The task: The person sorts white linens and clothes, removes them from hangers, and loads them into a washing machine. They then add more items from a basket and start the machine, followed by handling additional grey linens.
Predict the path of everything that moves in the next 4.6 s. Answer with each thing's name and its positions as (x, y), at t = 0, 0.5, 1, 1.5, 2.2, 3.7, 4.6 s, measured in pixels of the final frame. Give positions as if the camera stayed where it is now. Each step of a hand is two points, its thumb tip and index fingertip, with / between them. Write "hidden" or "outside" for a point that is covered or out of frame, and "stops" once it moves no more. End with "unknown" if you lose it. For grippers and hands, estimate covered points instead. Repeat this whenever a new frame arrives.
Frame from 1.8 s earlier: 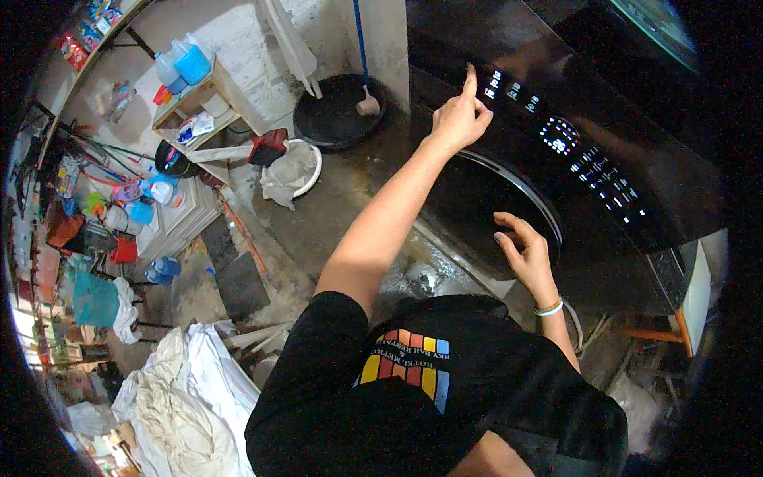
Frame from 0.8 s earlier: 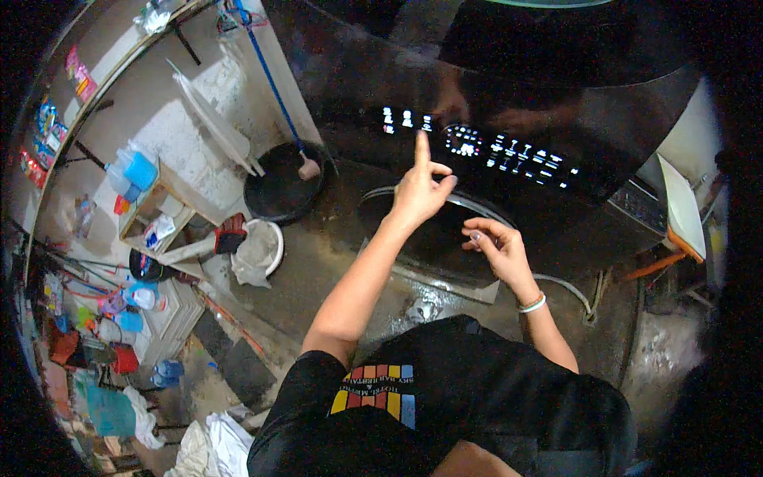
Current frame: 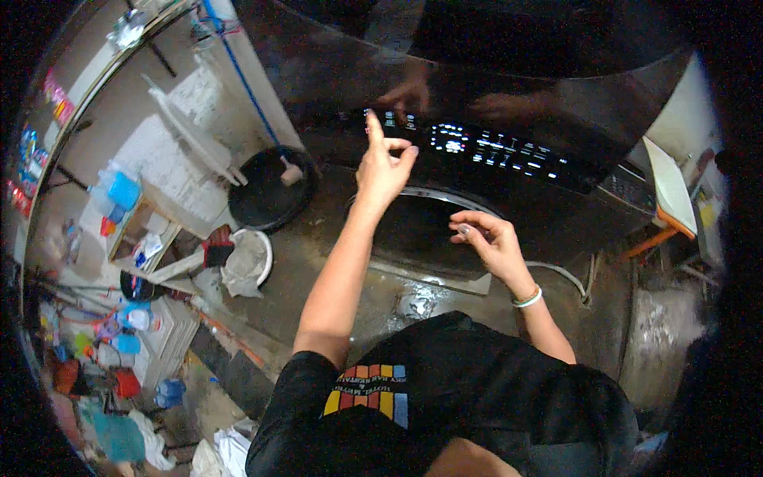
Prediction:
top-loading washer lid: hidden (625, 149) (625, 149) (625, 149) (625, 149) (623, 104) (630, 99)
left hand: (411, 150)/(361, 114) (402, 162)/(364, 112) (419, 264)/(422, 224) (482, 272)/(485, 244) (541, 261)/(539, 242) (573, 148)/(570, 122) (574, 180)/(563, 156)
right hand: (462, 226)/(453, 217) (505, 193)/(547, 164) (506, 185)/(547, 153) (476, 178)/(502, 135) (562, 263)/(554, 239) (617, 81)/(624, 78) (575, 131)/(566, 126)

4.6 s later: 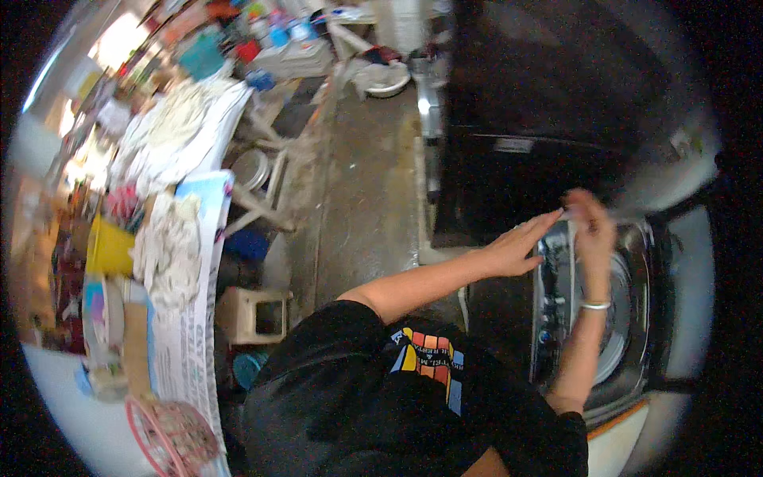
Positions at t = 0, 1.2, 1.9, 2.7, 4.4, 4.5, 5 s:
bundle of grey cloths: hidden (191, 432) (209, 402) (142, 394) (174, 419) (179, 413) (144, 369)
left hand: (533, 257)/(549, 212) (216, 404)/(217, 406) (241, 427)/(233, 419) (196, 416)/(176, 401) (206, 407)/(203, 402) (156, 402)/(155, 399) (168, 388)/(169, 383)
right hand: (585, 207)/(584, 194) (222, 324)/(230, 322) (180, 405)/(182, 403) (136, 385)/(121, 381) (164, 404)/(145, 393) (166, 403)/(141, 389) (122, 352)/(111, 344)

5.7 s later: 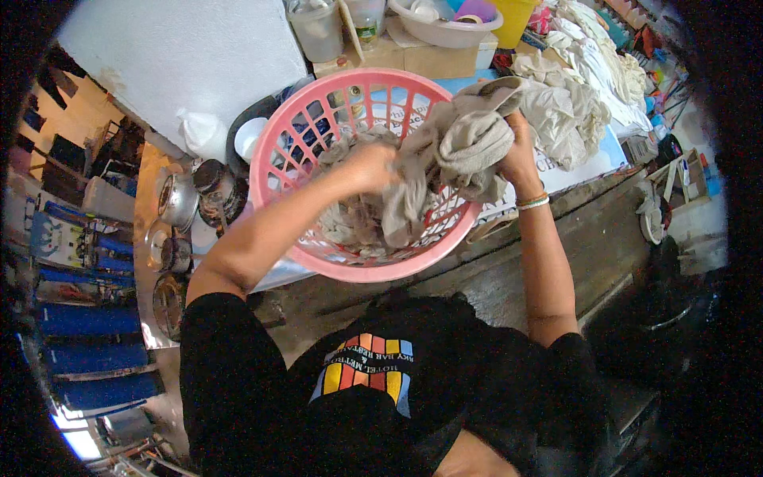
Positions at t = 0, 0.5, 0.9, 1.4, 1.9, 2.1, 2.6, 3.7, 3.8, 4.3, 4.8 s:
bundle of grey cloths: (459, 149) (417, 144) (411, 203) (391, 207) (405, 141) (427, 113) (643, 172) (643, 429) (631, 432) hidden hidden
left hand: (400, 177)/(395, 163) (382, 81)/(390, 84) (371, 168)/(371, 166) (390, 158)/(390, 158) (423, 61)/(420, 54) (474, 14)/outside (567, 135)/(588, 31) (628, 411)/(637, 400) (626, 405)/(632, 397) (608, 395)/(610, 392) (594, 323)/(595, 319)
right hand: (475, 121)/(479, 91) (431, 132)/(430, 102) (440, 210)/(410, 191) (430, 211)/(407, 195) (418, 142)/(415, 108) (464, 83)/(464, 62) unknown

